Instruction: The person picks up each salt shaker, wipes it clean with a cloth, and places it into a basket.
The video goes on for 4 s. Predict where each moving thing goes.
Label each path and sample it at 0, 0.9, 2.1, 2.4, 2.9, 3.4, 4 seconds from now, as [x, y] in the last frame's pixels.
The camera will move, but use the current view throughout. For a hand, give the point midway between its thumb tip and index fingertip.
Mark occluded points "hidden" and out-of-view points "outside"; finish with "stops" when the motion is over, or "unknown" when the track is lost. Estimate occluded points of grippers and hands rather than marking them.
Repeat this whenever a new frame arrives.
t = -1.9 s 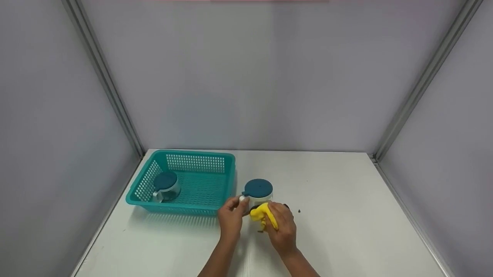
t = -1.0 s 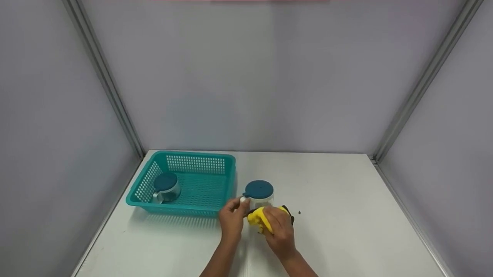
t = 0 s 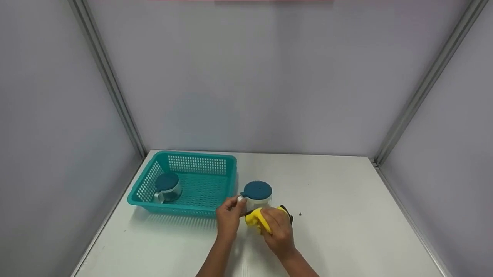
clear salt shaker with blue lid: [257, 196] [257, 202] [254, 201] [255, 202] [256, 205] stops
right hand: [258, 216] [261, 221] [256, 228] [258, 225] [262, 220] [265, 218] [257, 225]

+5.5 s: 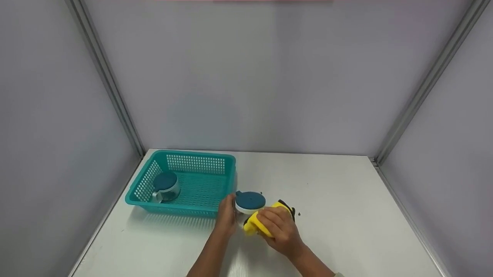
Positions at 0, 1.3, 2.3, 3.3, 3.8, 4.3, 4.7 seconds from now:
left hand: [234, 196] [240, 196] [253, 192] stops
right hand: [255, 223] [255, 232] [259, 225] [265, 220] [263, 221] [262, 226] [262, 220]

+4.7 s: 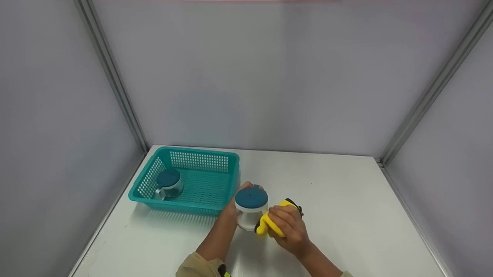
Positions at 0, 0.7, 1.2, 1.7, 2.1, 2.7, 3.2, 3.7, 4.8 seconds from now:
clear salt shaker with blue lid: [251, 206] [257, 207] [259, 208] [259, 207] [262, 206] [261, 205] [261, 200] stops
yellow cloth with dark trim: [275, 219] [283, 214] [284, 218] [285, 218] [281, 217] [276, 215] [274, 211] [273, 211] [270, 210]
left hand: [250, 197] [251, 189] [243, 194] [239, 199] [241, 202] [241, 206] [245, 208] [246, 206] [244, 203]
right hand: [266, 220] [280, 207] [281, 211] [284, 211] [276, 213] [268, 214] [266, 209] [265, 209] [264, 204]

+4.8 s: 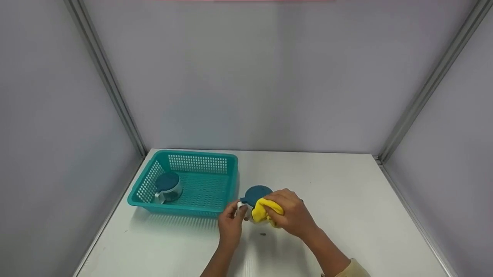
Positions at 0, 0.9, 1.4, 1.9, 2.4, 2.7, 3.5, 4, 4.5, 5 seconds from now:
clear salt shaker with blue lid: [257, 199] [256, 198] [258, 210] [261, 210] [256, 205] [256, 204] [260, 216] [260, 211] [261, 206] [261, 201]
yellow cloth with dark trim: [270, 210] [265, 210] [264, 206] [266, 192] [269, 199] [263, 205] [257, 198] [262, 192] [257, 201] [259, 207]
right hand: [263, 205] [257, 205] [257, 201] [259, 185] [263, 195] [255, 203] [249, 196] [255, 189] [249, 198] [248, 207]

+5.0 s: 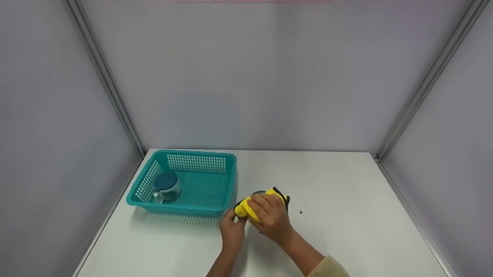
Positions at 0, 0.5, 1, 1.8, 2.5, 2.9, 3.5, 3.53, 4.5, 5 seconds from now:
clear salt shaker with blue lid: [260, 200] [257, 203] [258, 205] [262, 205] [260, 199] [258, 196] [256, 195] [256, 195] [255, 190] [255, 189]
yellow cloth with dark trim: [257, 205] [264, 202] [268, 196] [269, 187] [257, 196] [262, 199] [264, 209] [265, 209] [263, 213] [263, 214]
left hand: [244, 209] [242, 207] [244, 207] [249, 205] [248, 206] [246, 203] [238, 202] [238, 202] [241, 194] [242, 194]
right hand: [246, 206] [259, 201] [269, 191] [268, 181] [252, 192] [257, 197] [259, 208] [259, 208] [255, 213] [255, 214]

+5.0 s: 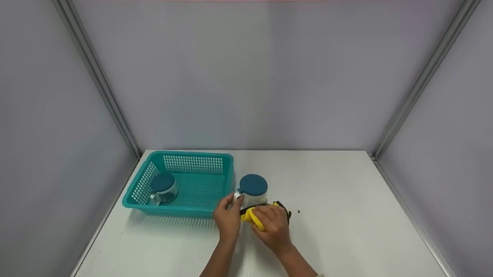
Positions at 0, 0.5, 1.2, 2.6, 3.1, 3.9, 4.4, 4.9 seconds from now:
yellow cloth with dark trim: [261, 215] [263, 211] [261, 214] [267, 207] [272, 204] [279, 203] [276, 208] [277, 209]
right hand: [252, 215] [252, 210] [245, 216] [262, 205] [266, 201] [269, 196] [266, 202] [266, 202]

